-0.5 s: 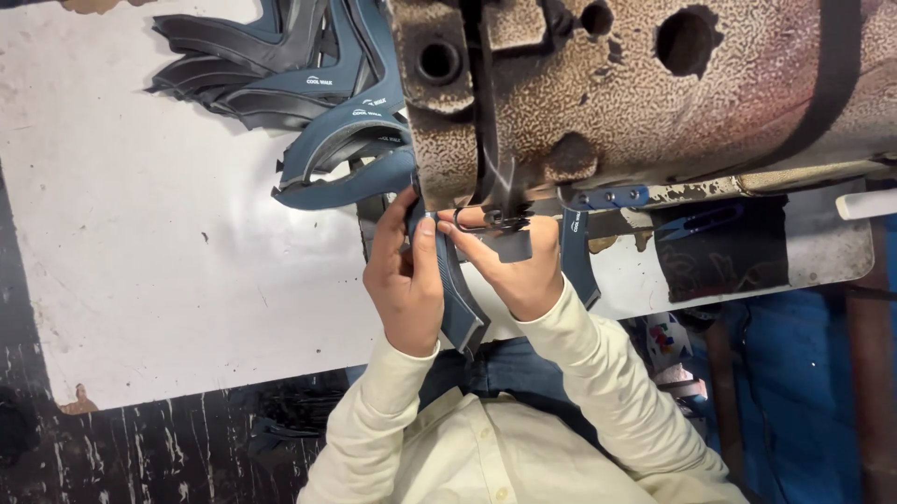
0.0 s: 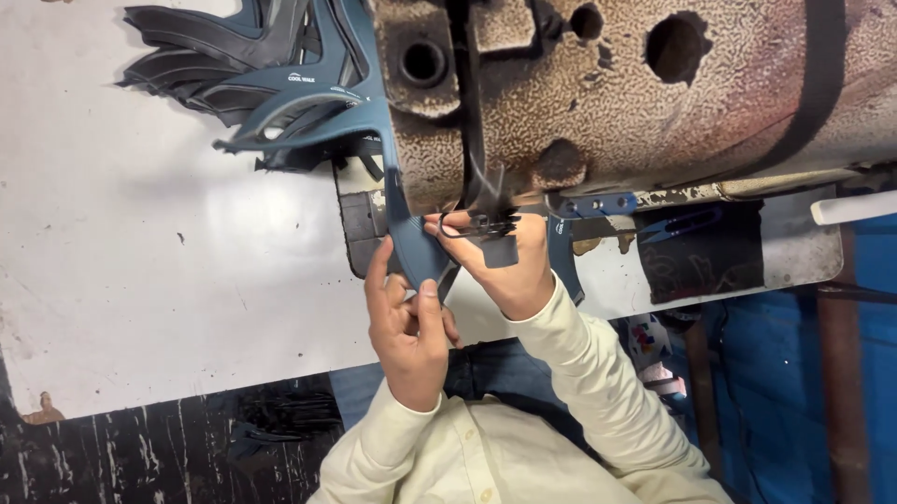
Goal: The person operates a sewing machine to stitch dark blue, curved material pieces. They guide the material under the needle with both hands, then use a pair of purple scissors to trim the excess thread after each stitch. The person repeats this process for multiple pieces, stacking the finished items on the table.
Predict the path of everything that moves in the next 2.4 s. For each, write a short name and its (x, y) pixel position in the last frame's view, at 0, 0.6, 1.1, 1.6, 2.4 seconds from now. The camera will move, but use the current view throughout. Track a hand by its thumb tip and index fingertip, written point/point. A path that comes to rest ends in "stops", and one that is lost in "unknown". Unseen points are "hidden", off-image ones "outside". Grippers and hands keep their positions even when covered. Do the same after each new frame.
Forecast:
dark blue curved material piece: (399, 196) (383, 208) (391, 182) stops
dark blue curved material piece: (561, 249) (561, 249) (558, 262) (433, 297) (433, 289)
left hand: (428, 289)/(386, 240) (395, 216)/(375, 159) (394, 253)/(382, 230) (409, 291)/(381, 252) (421, 285)/(396, 233)
right hand: (442, 231)/(442, 221) (453, 226)/(451, 210) (538, 230)/(543, 198) (471, 300)/(459, 271) (464, 238)/(462, 225)

